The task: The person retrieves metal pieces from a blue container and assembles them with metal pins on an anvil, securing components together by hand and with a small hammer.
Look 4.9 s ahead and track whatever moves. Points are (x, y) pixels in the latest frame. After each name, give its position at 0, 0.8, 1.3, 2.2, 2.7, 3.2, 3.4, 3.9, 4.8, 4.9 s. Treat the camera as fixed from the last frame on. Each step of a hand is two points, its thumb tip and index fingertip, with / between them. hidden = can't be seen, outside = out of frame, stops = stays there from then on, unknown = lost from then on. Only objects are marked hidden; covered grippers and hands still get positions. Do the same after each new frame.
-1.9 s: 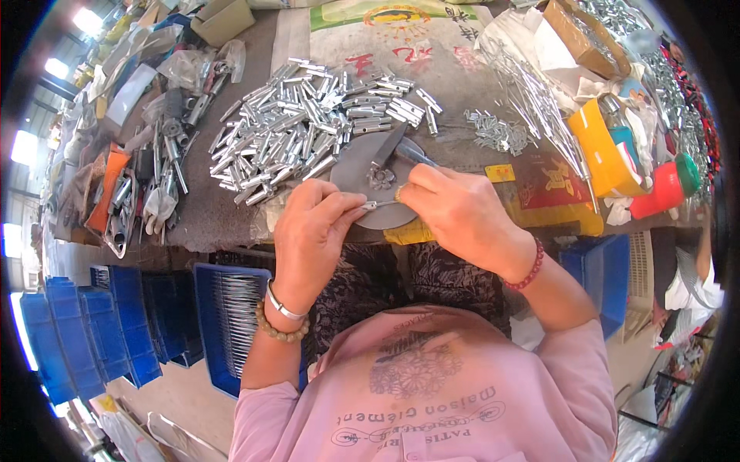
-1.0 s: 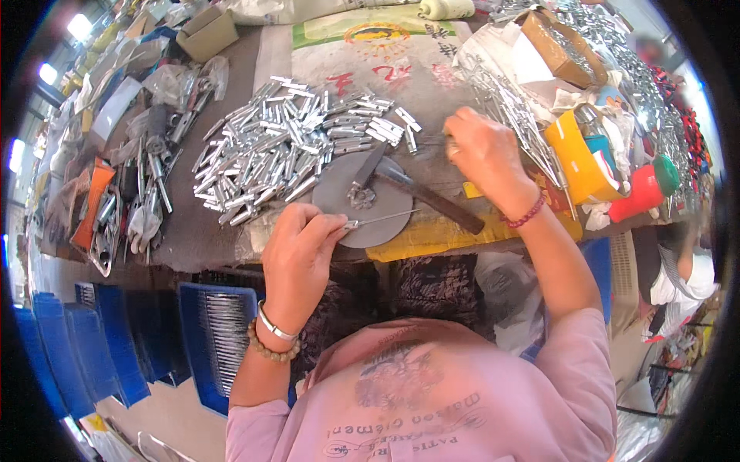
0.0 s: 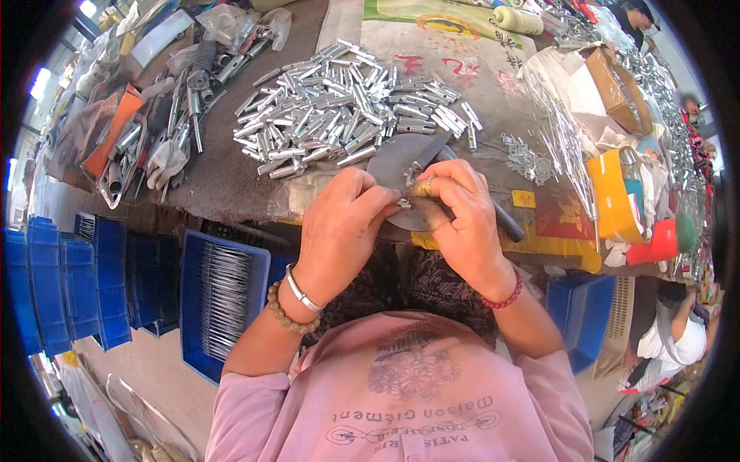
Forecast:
small hammer: (451, 158) (476, 203) (449, 181) (463, 181) stops
slotted metal sleeve: (401, 203) (401, 203) (399, 208) (377, 218) (229, 271) hidden hidden hidden hidden hidden
thin metal rod: hidden (434, 204) (432, 207) (392, 263) hidden hidden hidden hidden hidden hidden
left hand: (390, 208)/(389, 199) (383, 208)/(389, 192) (386, 215)/(386, 202) (382, 243)/(355, 198) (241, 278)/(226, 271) (219, 276)/(208, 278) (202, 266)/(196, 268) (290, 164)/(293, 144) (375, 209)/(381, 193) (376, 210)/(382, 195)
right hand: (422, 202)/(423, 193) (493, 236)/(477, 201) (482, 213)/(462, 178) (399, 295)/(397, 270) (458, 224)/(456, 197) (460, 224)/(459, 199) (450, 234)/(446, 209) (460, 253)/(453, 232) (577, 192)/(578, 177) (572, 191)/(574, 173)

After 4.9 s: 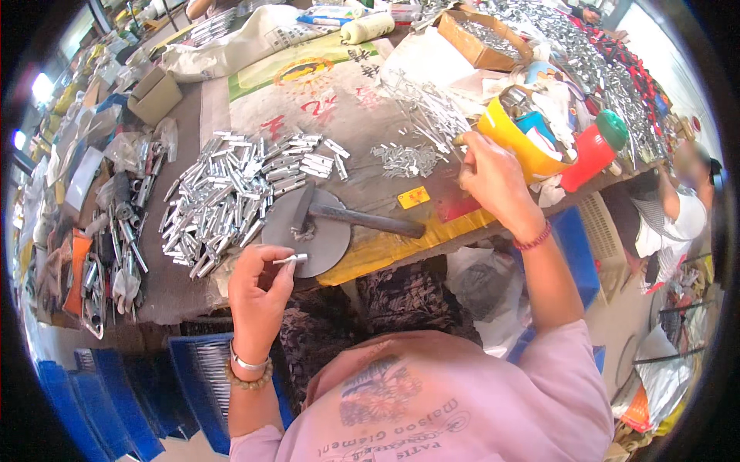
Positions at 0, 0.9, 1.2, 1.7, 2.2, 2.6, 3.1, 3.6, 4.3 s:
small hammer: (350, 217) (350, 217) (350, 217) (350, 217) (350, 217) (350, 217) (350, 217) (350, 217) (354, 233)
right hand: (472, 161)/(465, 143) (358, 243)/(357, 242) (354, 241)/(351, 242) (396, 164)/(390, 154) (380, 162)/(377, 158) (323, 248)/(318, 241) (318, 251)/(312, 243) (316, 257)/(316, 253) (387, 254)/(346, 234)

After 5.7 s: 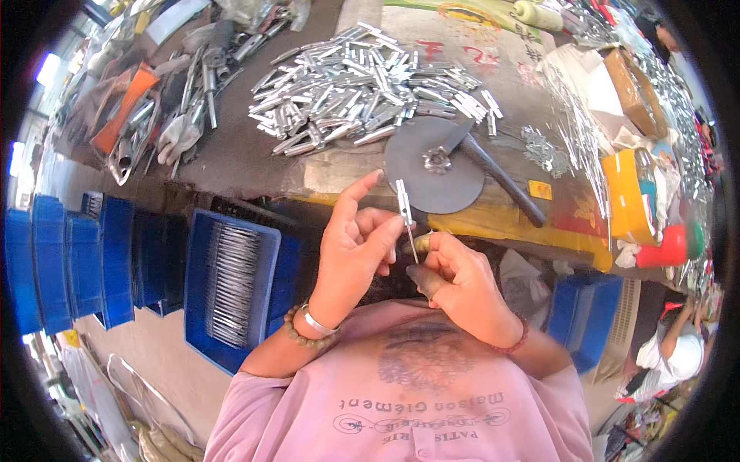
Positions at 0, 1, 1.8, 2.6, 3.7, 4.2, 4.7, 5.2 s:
left hand: (395, 219)/(375, 176) (226, 262)/(214, 263) (312, 155)/(319, 135) (416, 199)/(427, 186) (406, 191)/(412, 177) stops
right hand: (412, 274)/(412, 253) (490, 206)/(489, 178) (473, 240)/(466, 214) (592, 200)/(595, 189) (484, 208)/(479, 203) (480, 202)/(475, 198) (546, 141)/(542, 131) (538, 132)/(535, 126)

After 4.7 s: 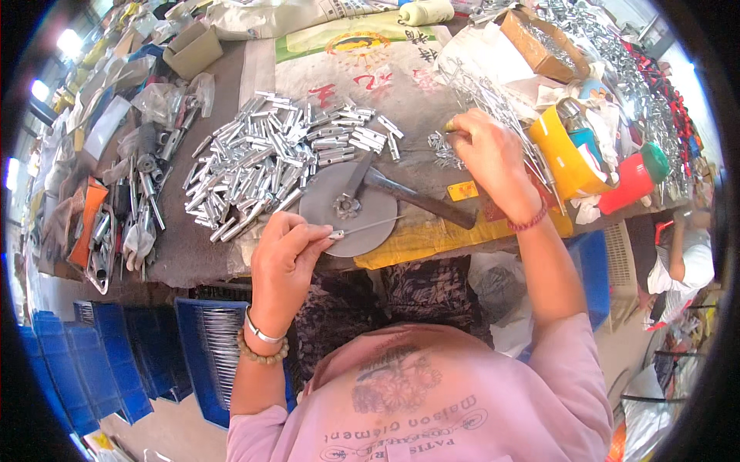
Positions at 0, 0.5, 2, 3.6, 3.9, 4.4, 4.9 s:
small hammer: (407, 194) (407, 194) (407, 194) (384, 197) (390, 197) stops
slotted metal sleeve: (335, 234) (337, 234) (338, 232) (339, 233) (339, 242) (335, 250) (230, 311)
thin metal rod: (373, 224) (374, 224) hidden (373, 223) (363, 249) (358, 283) (263, 330)
left hand: (325, 243)/(325, 231) (328, 241)/(326, 229) (328, 241)/(327, 229) (326, 244)/(326, 229) (325, 248)/(327, 229) (334, 267)/(313, 232) (239, 319)/(227, 309)
right hand: (456, 137)/(449, 129) (449, 129)/(444, 124) (356, 226)/(355, 224) (410, 221)/(383, 198) (393, 259)/(389, 249) (370, 306)/(368, 293) (415, 233)/(411, 207)

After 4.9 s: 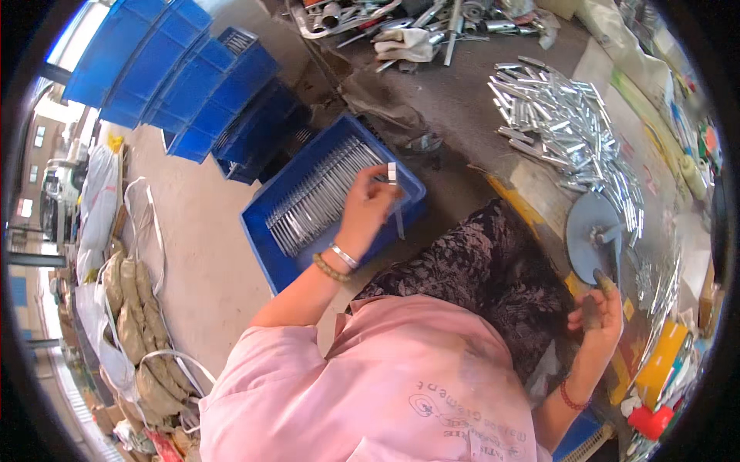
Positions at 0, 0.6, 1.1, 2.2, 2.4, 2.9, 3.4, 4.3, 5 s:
slotted metal sleeve: hidden hidden hidden (562, 227) (565, 228) (569, 238) stops
thin metal rod: hidden hidden hidden hidden (651, 283) (583, 260) (583, 258) (583, 263) (586, 264)
left hand: (394, 189)/(388, 170) (322, 176)/(311, 171) (453, 121)/(450, 113) (557, 226)/(567, 216) (556, 227)/(569, 221) (561, 236)/(567, 230) stops
right hand: (588, 294)/(598, 276) (596, 299)/(599, 283) (577, 298)/(578, 280) (654, 291)/(662, 275) (645, 291)/(654, 281) (589, 283)/(593, 280) (594, 279)/(593, 280) (640, 268)/(644, 259) (632, 260)/(636, 250)

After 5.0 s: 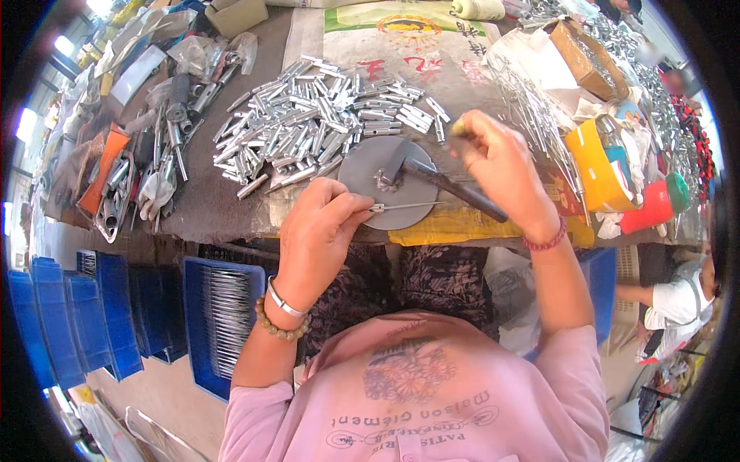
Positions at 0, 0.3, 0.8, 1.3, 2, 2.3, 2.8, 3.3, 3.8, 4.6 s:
small hammer: (443, 184) (443, 184) (443, 184) (427, 172) (421, 199) (423, 207) (415, 204) (418, 211) (447, 195) (425, 172)
thin metal rod: (412, 206) (411, 205) (411, 205) (410, 205) (396, 203) (407, 199) (426, 191) (418, 196) (416, 207) (404, 207)
right hand: (461, 148)/(457, 137) (394, 195)/(371, 175) (391, 196)/(378, 157) (438, 187)/(421, 160) (454, 228)/(426, 202) (451, 237)/(425, 213) (445, 235)/(420, 213) (451, 239)/(418, 215) (468, 223)/(437, 191) (434, 219)/(428, 205)

